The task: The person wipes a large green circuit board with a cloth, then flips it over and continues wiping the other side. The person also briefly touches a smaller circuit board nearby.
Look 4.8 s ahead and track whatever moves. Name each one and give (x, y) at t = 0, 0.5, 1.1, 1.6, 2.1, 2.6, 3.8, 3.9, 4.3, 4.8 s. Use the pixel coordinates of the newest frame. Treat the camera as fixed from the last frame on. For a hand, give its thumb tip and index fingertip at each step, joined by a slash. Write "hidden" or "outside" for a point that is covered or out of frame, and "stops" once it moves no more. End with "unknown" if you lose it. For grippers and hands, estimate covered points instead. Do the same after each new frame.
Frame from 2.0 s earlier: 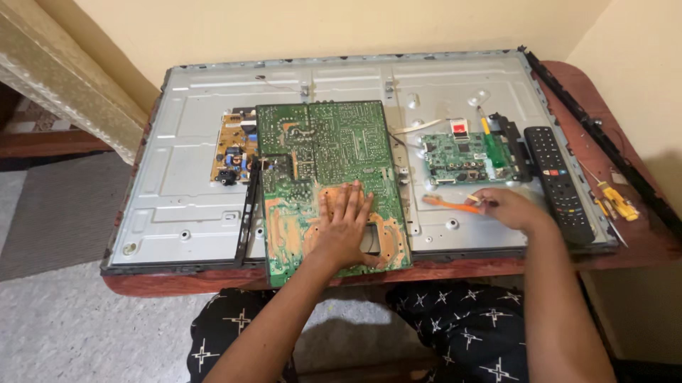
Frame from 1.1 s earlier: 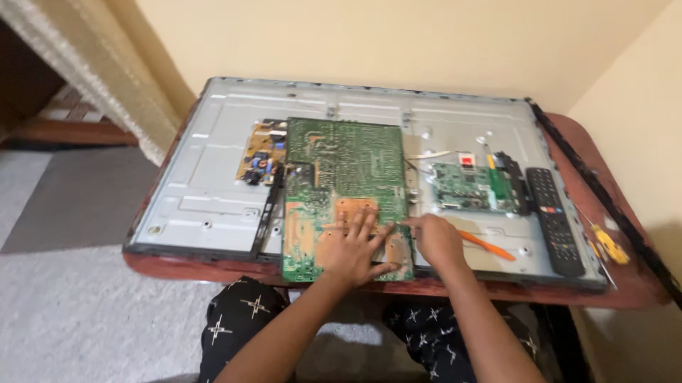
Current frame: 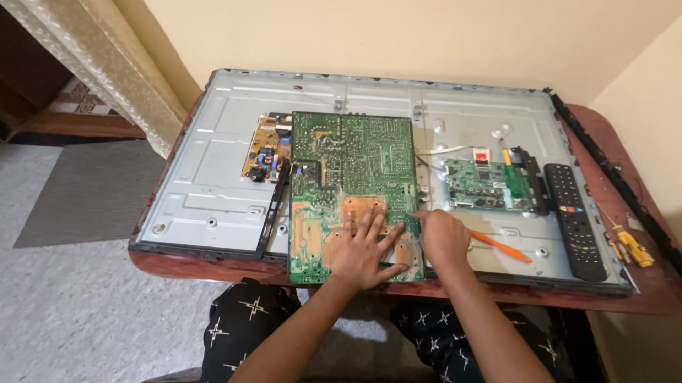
right hand: (425, 220)/(414, 215) (427, 221)/(415, 215) (428, 217)/(417, 212) (425, 222)/(416, 217) (432, 230)/(417, 220) (431, 218)/(416, 207) (423, 225)/(414, 220) (423, 223)/(416, 219) (424, 221)/(419, 217) (431, 215)/(429, 212)

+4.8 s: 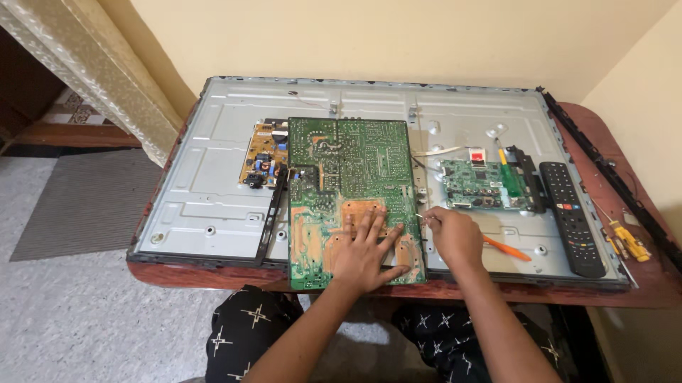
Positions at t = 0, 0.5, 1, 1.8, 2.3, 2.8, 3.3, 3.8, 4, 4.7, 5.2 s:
orange toothbrush: (491, 243) (491, 243) (491, 243) (491, 243) (491, 243) (483, 225) (461, 228) (445, 226) (434, 229) (478, 235) (490, 243)
small metal scraper tool: (423, 216) (422, 226) (423, 229) (423, 216) (446, 223) hidden hidden hidden hidden (498, 229) (418, 199)
left hand: (408, 270)/(400, 223) (409, 272)/(403, 226) (409, 272)/(404, 227) (408, 271)/(404, 226) (409, 271)/(404, 226) (409, 270)/(392, 213) (410, 269)/(389, 212) (409, 271)/(389, 213) (410, 271)/(389, 211) (410, 269)/(394, 217) (409, 269)/(398, 219)
right hand: (428, 218)/(427, 216) (429, 228)/(422, 227) (431, 233)/(424, 230) (428, 217)/(422, 217) (436, 238)/(441, 224) (482, 236)/(481, 229) (470, 236)/(465, 233) (452, 234)/(447, 229) (446, 232)/(441, 229) (496, 236)/(494, 224) (428, 205)/(420, 193)

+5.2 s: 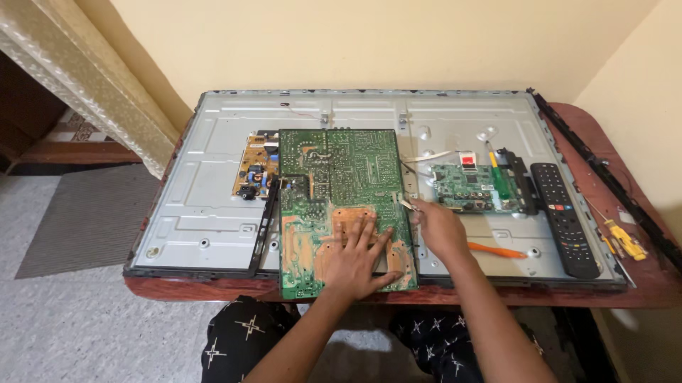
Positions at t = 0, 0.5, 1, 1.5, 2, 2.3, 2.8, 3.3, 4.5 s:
small metal scraper tool: (408, 205) (402, 209) (401, 214) (401, 207) (403, 210) (400, 199) (402, 208) (406, 223) (403, 225)
right hand: (418, 212)/(410, 200) (410, 215)/(400, 207) (410, 220)/(400, 212) (412, 217)/(399, 208) (414, 219)/(401, 210) (411, 209)/(397, 197) (413, 217)/(399, 208) (417, 230)/(404, 220) (411, 227)/(403, 223)

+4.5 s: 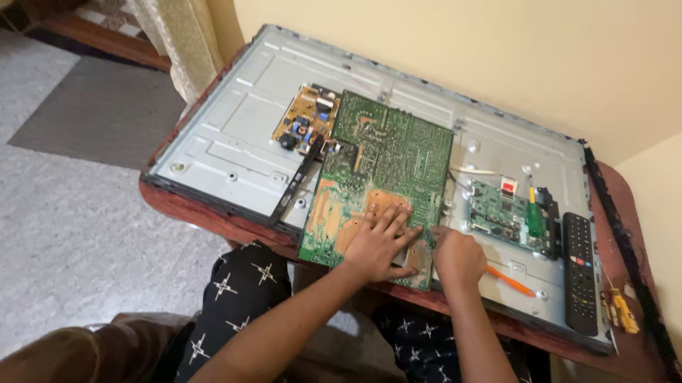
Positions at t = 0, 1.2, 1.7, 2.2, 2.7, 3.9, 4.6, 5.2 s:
orange toothbrush: (499, 276) (499, 276) (499, 276) (487, 264) (459, 265) (494, 245) (516, 279) (516, 279)
small metal scraper tool: (435, 230) (436, 231) (434, 230) (497, 261) hidden (497, 244) (440, 231) (441, 227)
right hand: (444, 235)/(435, 227) (443, 234)/(434, 228) (441, 236)/(435, 231) (491, 278)/(496, 264) (462, 270)/(451, 259) (496, 252)/(499, 238) (447, 238)/(441, 232) (446, 231)/(439, 226)

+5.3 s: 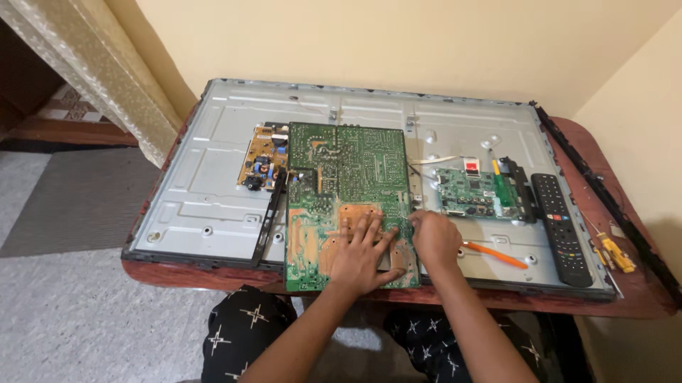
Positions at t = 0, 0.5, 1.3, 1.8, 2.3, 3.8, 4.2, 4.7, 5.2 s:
small metal scraper tool: (411, 218) (413, 222) (413, 224) (414, 224) (411, 221) (414, 214) (412, 210) (416, 203) (414, 214)
right hand: (419, 222)/(412, 218) (417, 227)/(411, 223) (418, 228)/(411, 222) (421, 230)/(413, 226) (420, 227)/(411, 224) (419, 219)/(411, 217) (418, 217)/(410, 214) (419, 208)/(413, 206) (419, 216)/(412, 215)

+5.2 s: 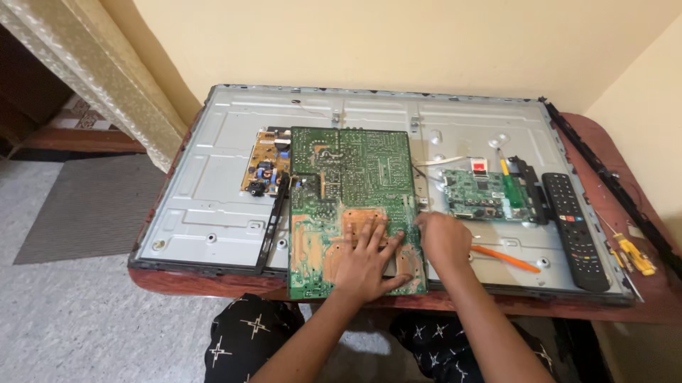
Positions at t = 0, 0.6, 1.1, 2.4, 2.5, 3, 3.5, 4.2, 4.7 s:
orange toothbrush: (500, 255) (500, 255) (500, 255) (500, 255) (500, 255) (500, 255) (500, 255) (500, 255) (479, 250)
small metal scraper tool: (419, 219) (417, 210) (417, 209) (414, 213) (413, 206) (412, 204) (414, 210) (465, 234) hidden
right hand: (424, 221)/(417, 220) (423, 215)/(415, 215) (421, 214)/(414, 213) (418, 218)/(413, 217) (418, 216)/(412, 212) (420, 213)/(412, 208) (424, 220)/(415, 217) (459, 253)/(463, 236) (475, 247)/(472, 241)

